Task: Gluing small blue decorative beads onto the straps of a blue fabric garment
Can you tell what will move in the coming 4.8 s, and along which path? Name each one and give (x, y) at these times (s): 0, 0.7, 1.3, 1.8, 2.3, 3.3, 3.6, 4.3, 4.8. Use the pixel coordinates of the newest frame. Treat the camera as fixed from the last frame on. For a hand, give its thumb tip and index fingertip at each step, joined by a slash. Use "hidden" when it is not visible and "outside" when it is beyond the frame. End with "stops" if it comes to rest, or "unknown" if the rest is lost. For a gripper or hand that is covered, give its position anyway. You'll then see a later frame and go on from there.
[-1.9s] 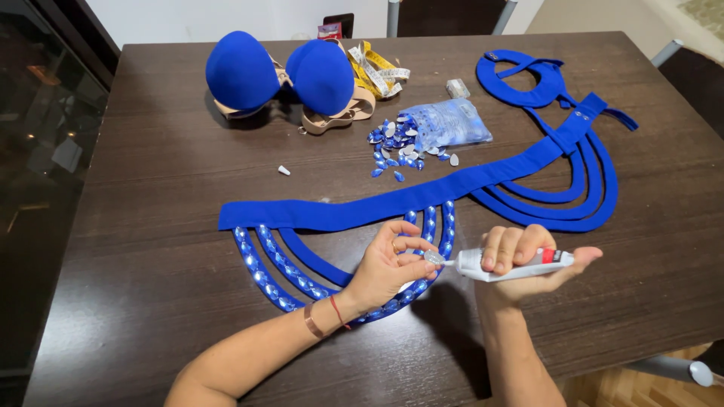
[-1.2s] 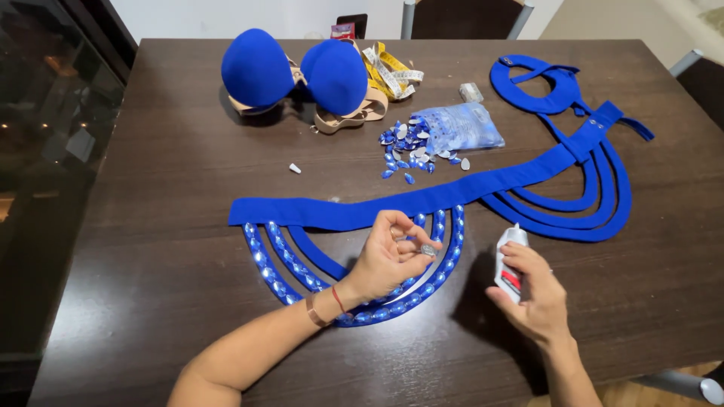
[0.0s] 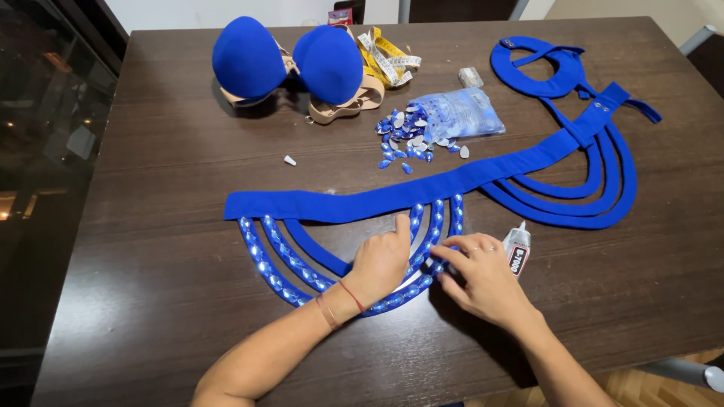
B-7000 glue tube: (516, 253) (516, 253) (516, 253) (516, 253) (516, 253) (511, 264) (503, 263) (558, 185) (483, 207)
left hand: (400, 253)/(400, 230) (400, 256)/(398, 232) (400, 258)/(399, 234) (384, 261)/(383, 240) (401, 259)/(390, 255) (377, 155)/(382, 155) (394, 141)/(393, 137) (406, 126)/(401, 129) (442, 247)/(442, 236)
right hand: (438, 278)/(432, 252) (429, 269)/(409, 255) (422, 270)/(407, 260) (436, 261)/(418, 244) (423, 269)/(401, 252) (537, 259)/(500, 243) (520, 254)/(501, 245) (524, 187)/(532, 185) (488, 204)/(465, 207)

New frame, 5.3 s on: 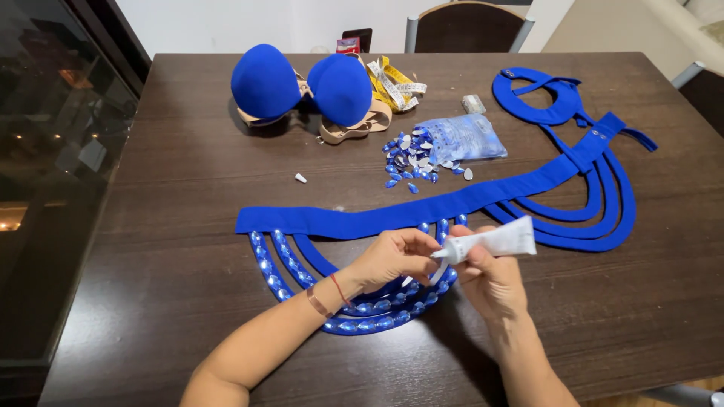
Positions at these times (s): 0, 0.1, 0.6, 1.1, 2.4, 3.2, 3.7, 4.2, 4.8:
B-7000 glue tube: (489, 243) (511, 250) (511, 281) (513, 285) (515, 295) (528, 270) (556, 264) (540, 264) (532, 268)
blue teardrop bead: (437, 254) (435, 253) (437, 251) (438, 251) (438, 249) (433, 252) (410, 257) hidden hidden
left hand: (438, 267)/(439, 248) (434, 262)/(436, 242) (436, 262)/(441, 245) (438, 264)/(443, 246) (437, 261)/(442, 245) (437, 263)/(440, 245) (414, 269)/(418, 253) (393, 287)/(386, 282) (391, 287)/(384, 282)
right hand: (471, 249)/(477, 239) (483, 250)/(496, 241) (466, 257)/(474, 250) (471, 253)/(478, 248) (469, 261)/(476, 255) (480, 244)/(498, 238) (506, 245)/(523, 234) (520, 263)/(536, 250) (506, 268)/(532, 254)

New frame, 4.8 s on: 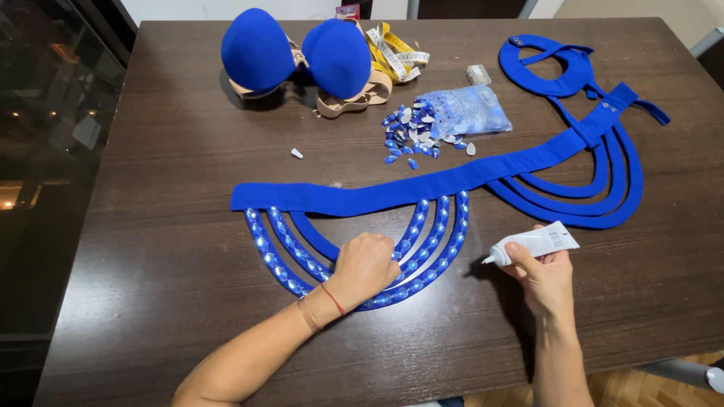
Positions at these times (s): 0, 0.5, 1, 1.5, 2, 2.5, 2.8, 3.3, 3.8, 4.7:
B-7000 glue tube: (534, 244) (514, 251) (505, 251) stops
left hand: (390, 264)/(383, 258) (390, 263)/(385, 253) (392, 263)/(385, 256) (390, 263)/(384, 258) (391, 265)/(384, 258) (359, 236)/(364, 226) (353, 226)/(359, 211) (380, 261)/(381, 259) (389, 263)/(385, 264) (402, 264)/(408, 246)
right hand: (508, 245)/(534, 230) (503, 256)/(579, 224) (420, 250)/(414, 244) (404, 250)/(401, 245) (408, 249)/(405, 241) (397, 261)/(391, 252) (391, 262)/(388, 255) (444, 231)/(437, 221) (427, 249)/(410, 246) (438, 237)/(416, 229)

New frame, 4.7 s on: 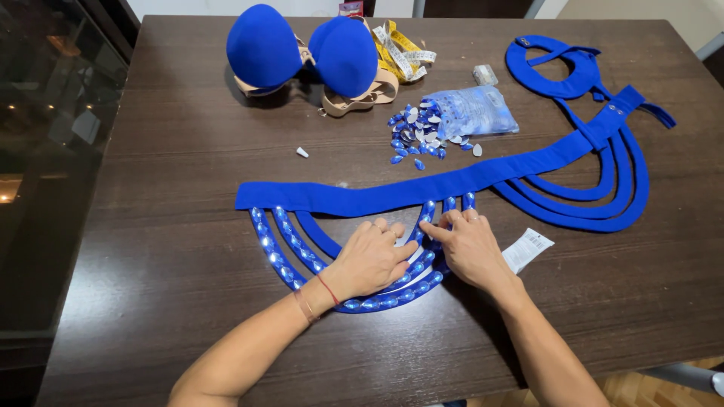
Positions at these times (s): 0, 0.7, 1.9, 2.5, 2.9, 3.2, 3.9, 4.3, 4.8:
B-7000 glue tube: (523, 251) (523, 251) (523, 251) (526, 254) (586, 214) (586, 206) (580, 200) (571, 208) (565, 210)
left hand: (408, 264)/(414, 246) (418, 256)/(421, 230) (383, 240)/(379, 238) (384, 175)/(383, 171) (391, 147)/(397, 149) (395, 143)/(403, 144) (397, 144)/(398, 147) (397, 149)/(397, 147) (397, 159)/(400, 153)
right hand: (445, 237)/(422, 228) (449, 226)/(431, 213) (504, 221)/(510, 206) (505, 247)/(553, 215) (589, 205)/(569, 206) (607, 201)/(567, 198) (558, 201)/(544, 195) (548, 203)/(541, 191) (538, 206)/(531, 193)

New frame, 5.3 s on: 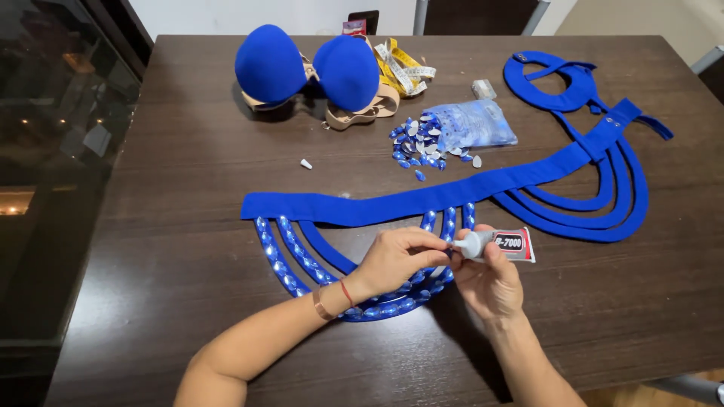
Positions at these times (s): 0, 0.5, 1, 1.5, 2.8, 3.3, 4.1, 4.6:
B-7000 glue tube: (498, 245) (506, 242) (507, 272) (506, 274) (509, 287) (512, 284) (519, 263) (522, 264)
blue teardrop bead: (449, 245) (435, 248) (432, 248) (432, 247) (430, 247) (430, 247) (416, 258) (419, 289)
left hand: (445, 256)/(447, 244) (435, 257)/(438, 238) (432, 257)/(435, 238) (431, 256)/(435, 239) (429, 256)/(437, 243) (428, 255)/(436, 243) (412, 262)/(418, 254) (407, 289)/(424, 300)
right hand: (492, 246)/(479, 225) (470, 241)/(477, 225) (455, 259)/(471, 252) (452, 259)/(471, 253) (459, 268)/(464, 263) (464, 267)/(466, 263) (501, 266)/(527, 234) (429, 295)/(416, 273)

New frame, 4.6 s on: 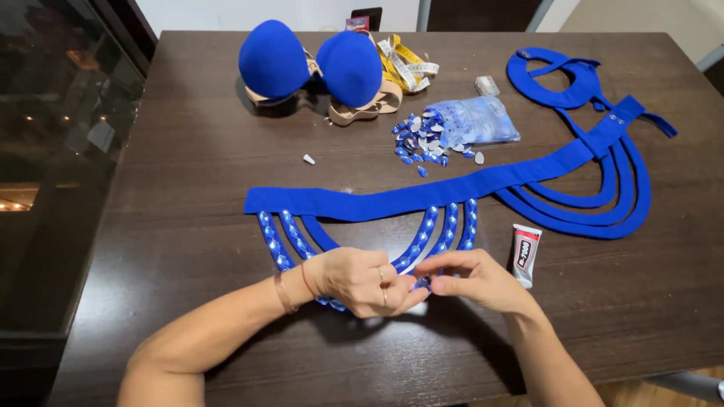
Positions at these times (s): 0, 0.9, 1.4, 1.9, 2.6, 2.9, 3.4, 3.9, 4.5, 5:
blue teardrop bead: (421, 282) (423, 263) (424, 265) (388, 261) hidden hidden hidden hidden (383, 273) (383, 273)
left hand: (409, 282)/(425, 292) (422, 283)/(425, 279) (428, 272)/(429, 262) (392, 265)/(382, 260) (388, 277)/(379, 272) (387, 278)/(378, 274) (387, 278)/(379, 276) (387, 273)/(376, 266) (365, 272)/(367, 265) (362, 268)/(362, 265)
right hand: (430, 289)/(417, 267) (417, 289)/(421, 269) (428, 266)/(434, 251) (426, 248)/(449, 212) (424, 275)/(404, 269) (424, 274)/(404, 268) (422, 274)/(402, 269) (411, 276)/(392, 275) (392, 278)/(387, 269) (400, 270)/(395, 258)

